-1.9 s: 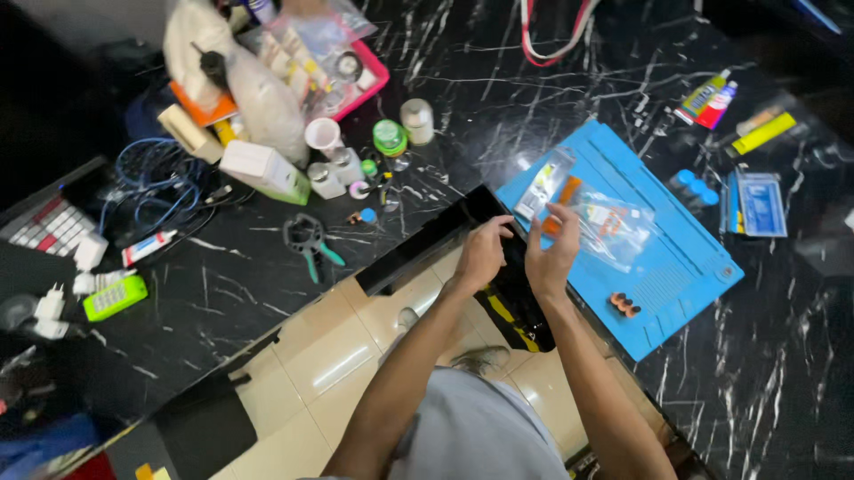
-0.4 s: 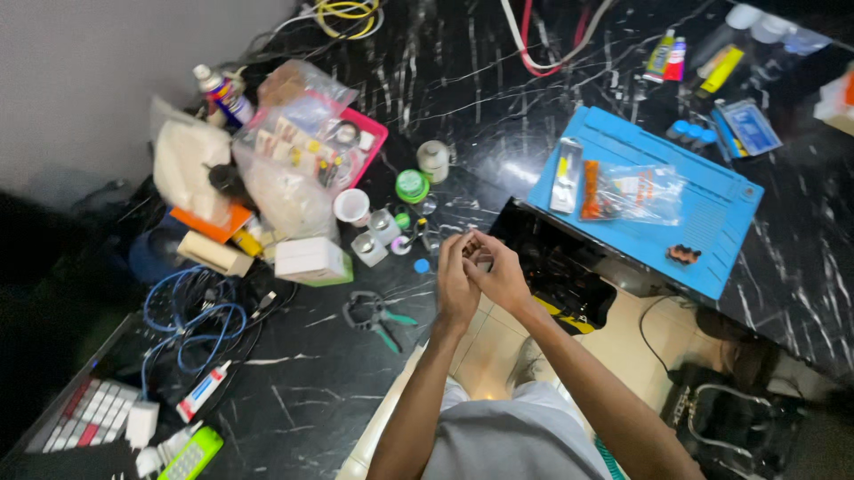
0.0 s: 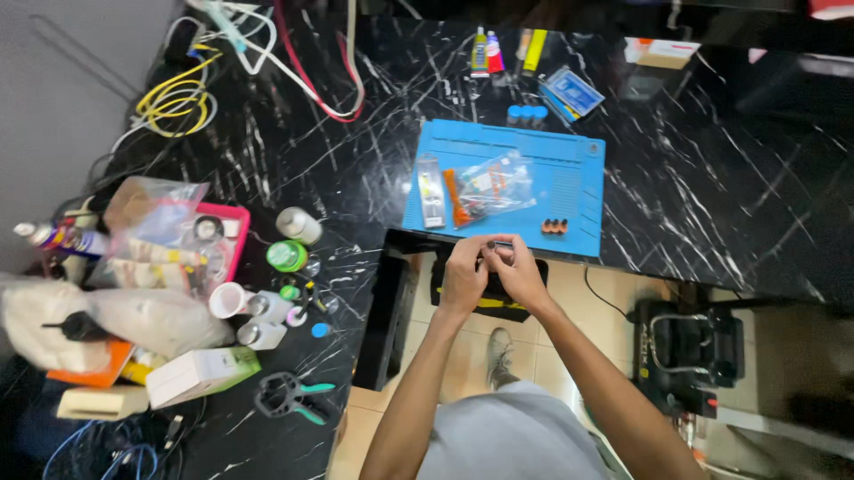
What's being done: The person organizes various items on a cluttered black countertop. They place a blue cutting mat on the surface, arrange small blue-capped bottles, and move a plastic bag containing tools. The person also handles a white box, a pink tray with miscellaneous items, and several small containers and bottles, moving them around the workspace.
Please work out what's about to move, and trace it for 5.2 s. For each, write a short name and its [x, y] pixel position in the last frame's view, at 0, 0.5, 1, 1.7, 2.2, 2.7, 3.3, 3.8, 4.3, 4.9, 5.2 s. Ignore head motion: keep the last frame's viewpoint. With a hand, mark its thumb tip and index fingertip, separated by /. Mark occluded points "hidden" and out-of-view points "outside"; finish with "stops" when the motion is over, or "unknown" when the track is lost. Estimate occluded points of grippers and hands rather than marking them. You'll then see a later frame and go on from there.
small black and copper cylinder: [502, 247] [597, 238] [581, 228] [569, 224] [570, 223] [565, 220] stops
white and green box: [200, 376] [200, 376] [200, 376] [200, 376] [200, 376] [200, 376] [200, 376] [200, 376] [187, 378] [166, 372] [303, 325]
left hand: [493, 250]/[497, 237] [569, 243]/[562, 211] [541, 233]/[545, 219] [536, 249]/[527, 223] [539, 272]/[530, 246] [542, 273]/[531, 249] [451, 284]/[447, 271] [312, 355]/[305, 343] [193, 377]/[109, 428] [140, 401]/[59, 422] [260, 360]/[213, 314]
right hand: [485, 251]/[488, 235] [588, 237]/[590, 232] [566, 226]/[569, 225] [581, 242]/[597, 221] [566, 228]/[568, 215] [570, 234]/[571, 209] [473, 262]/[479, 303] [327, 336]/[326, 319] [245, 353]/[248, 326] [218, 367]/[217, 343] [265, 375]/[258, 303]

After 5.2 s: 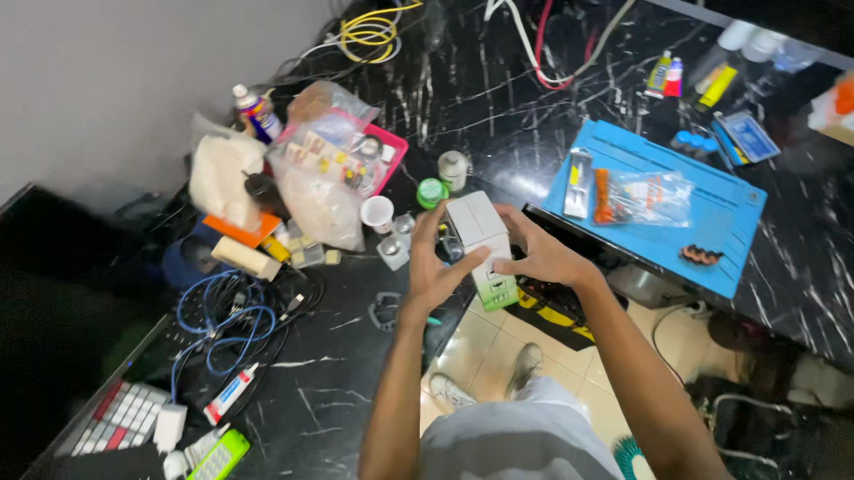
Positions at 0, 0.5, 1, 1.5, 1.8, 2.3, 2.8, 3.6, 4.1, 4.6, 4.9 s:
white and green box: [483, 248] [713, 255] [819, 250] [803, 232] stops
translucent zip bag with white contents: [320, 203] [320, 203] [320, 203] [320, 203] [320, 203] [320, 203] [320, 203] [320, 203] [320, 203] [305, 211] [273, 197]
left hand: [486, 250]/[447, 200] [763, 270]/[721, 208] [849, 265]/[812, 230] [784, 255]/[763, 246] [770, 269]/[758, 262] [682, 280]/[698, 263] [526, 268]/[527, 234] [385, 331]/[377, 310] [344, 324]/[337, 305] [312, 302]/[311, 283] [267, 278]/[267, 254]
right hand: [480, 266]/[476, 208] [682, 287]/[721, 239] [792, 268]/outside [782, 243]/[843, 224] [748, 281]/[796, 283] [701, 292]/[728, 274] [557, 252]/[563, 237] [409, 296]/[399, 280] [349, 226]/[346, 204] [327, 193]/[333, 194] [302, 184]/[308, 185]

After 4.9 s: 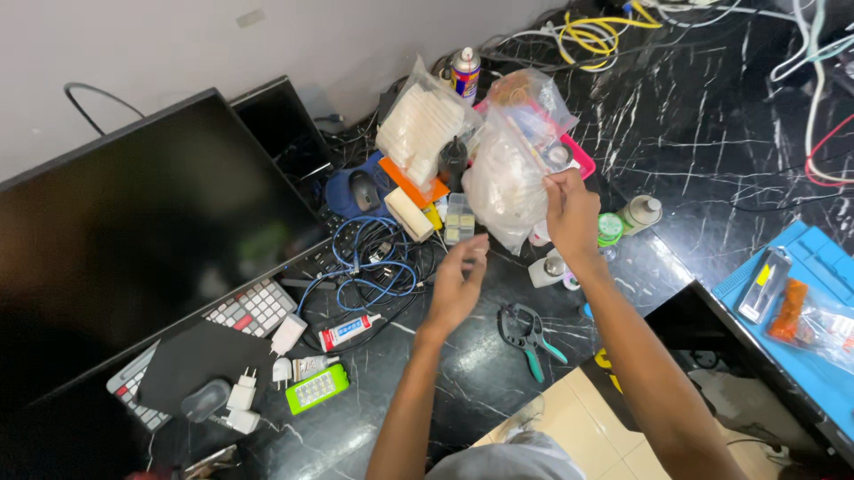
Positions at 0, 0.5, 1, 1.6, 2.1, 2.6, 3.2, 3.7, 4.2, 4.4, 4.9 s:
translucent zip bag with white contents: [508, 180] [649, 243] outside outside outside outside outside outside outside outside outside
left hand: [480, 257]/[487, 234] [589, 190]/[579, 152] outside outside outside outside outside outside outside outside outside
right hand: [548, 182]/[551, 185] [728, 220]/[724, 222] outside outside outside outside outside outside outside outside outside

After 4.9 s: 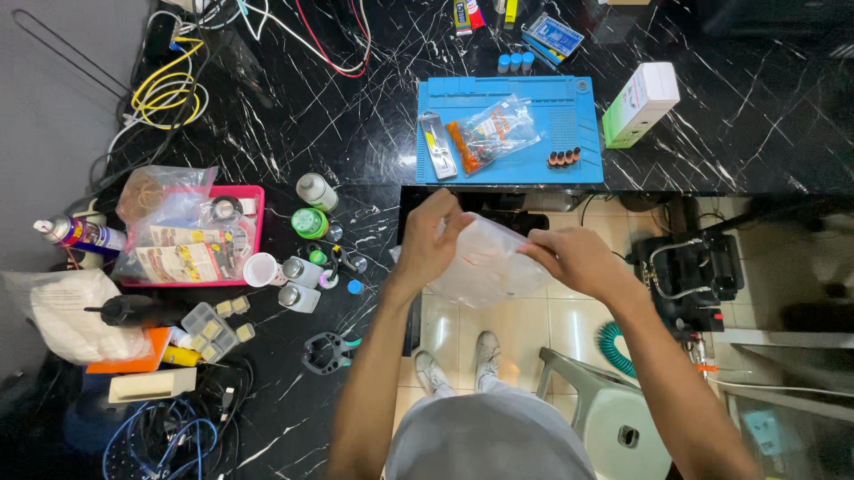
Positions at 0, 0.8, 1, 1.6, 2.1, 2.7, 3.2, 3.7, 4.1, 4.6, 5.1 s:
translucent zip bag with white contents: [486, 261] [511, 275] [514, 266] [507, 249] [496, 244] [477, 257] [514, 268] [703, 175] [731, 100] [693, 125] [693, 125]
left hand: [475, 212]/[456, 228] [495, 267]/[485, 248] [509, 263]/[505, 234] [464, 229]/[462, 232] [489, 249]/[459, 227] [473, 266]/[469, 234] [503, 279]/[507, 239] [620, 164]/[614, 144] [657, 148]/[651, 136] [636, 162]/[630, 154] [518, 182]/[539, 167]
right hand: [524, 248]/[540, 257] [526, 244]/[533, 250] [522, 235]/[532, 245] [551, 253]/[536, 231] [498, 242]/[508, 231] [463, 272]/[482, 214] [508, 281]/[529, 269] [712, 182]/[741, 194] [730, 127]/[773, 108] [654, 169]/[686, 136] [555, 166]/[570, 148]

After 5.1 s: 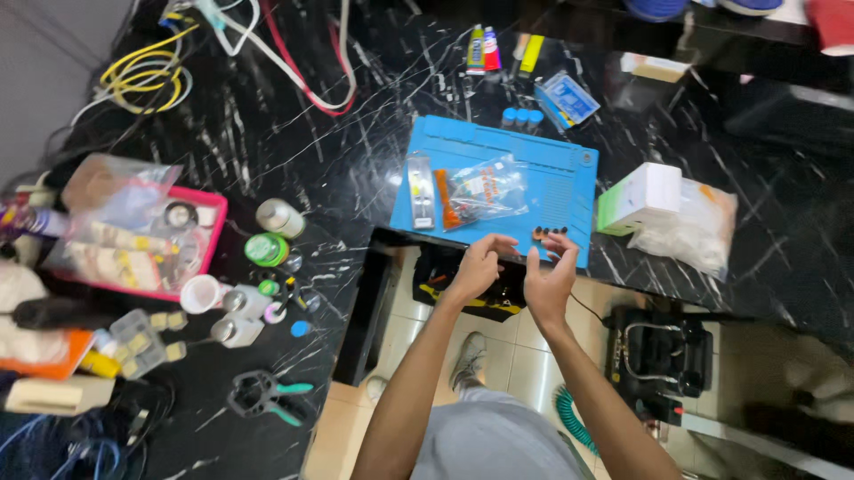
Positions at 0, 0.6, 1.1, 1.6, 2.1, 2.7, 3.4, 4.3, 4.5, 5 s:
pink tray of packets: [140, 240] [140, 240] [140, 240] [136, 229] [135, 232] [132, 234] [130, 234] [174, 203] [167, 177] [135, 178]
clear bag of rubber bands: [116, 189] [116, 189] [116, 189] [116, 189] [115, 190] [102, 197] [112, 201] [134, 166] [128, 132] [85, 113]
left hand: [492, 254]/[517, 243] [270, 321]/[272, 300] [193, 305]/[185, 286] [144, 273]/[121, 286] [134, 244]/[96, 272] [144, 245]/[93, 276] [139, 255]/[99, 282] [141, 225]/[143, 250] [132, 199]/[131, 225] [77, 216]/[66, 240]
right hand: [533, 249]/[552, 235] [278, 304]/[276, 284] [212, 290]/[207, 267] [197, 188]/[208, 173] [128, 180]/[122, 172] [86, 188]/[61, 153] [108, 195]/[95, 178] [192, 167]/[199, 163] [187, 141]/[196, 138] [171, 145]/[183, 141]

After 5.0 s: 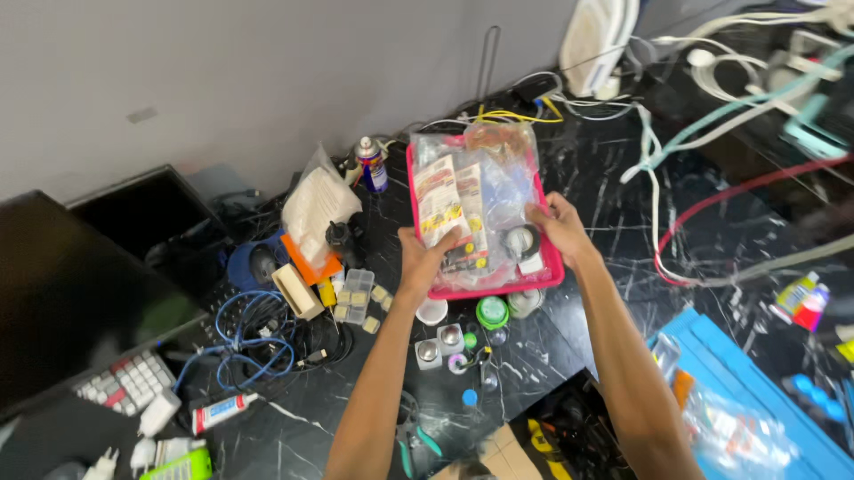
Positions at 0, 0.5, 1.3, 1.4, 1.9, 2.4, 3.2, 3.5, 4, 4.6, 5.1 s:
pink tray of packets: [483, 213] [518, 364] outside outside [769, 456] [766, 429] [760, 400] [755, 375] [727, 333] [735, 332] [729, 339]
clear bag of rubber bands: [503, 160] [567, 300] outside outside outside [840, 392] [830, 351] [826, 331] [801, 302] [824, 301] [821, 301]
white charging cable: [694, 281] [694, 281] [694, 281] [694, 281] [694, 281] [681, 279] [745, 279] [842, 272] [844, 241] [820, 243] [823, 231]
red test lead cable: [671, 281] [671, 281] [671, 281] [671, 281] [671, 281] [656, 268] [699, 183] [678, 196] [641, 154] [629, 160] [639, 157]
left hand: [462, 231]/[426, 230] [489, 370]/[455, 342] outside/[637, 454] [671, 450]/[647, 448] [648, 274]/[689, 318] [669, 234]/[685, 235] [669, 140]/[664, 104] outside outside outside outside
right hand: [526, 211]/[536, 214] [575, 357]/[587, 370] outside outside outside [815, 456]/[819, 478] [809, 413]/[816, 434] [810, 401]/[814, 409] [775, 365]/[780, 389] [799, 360]/[801, 376] [795, 367]/[799, 383]

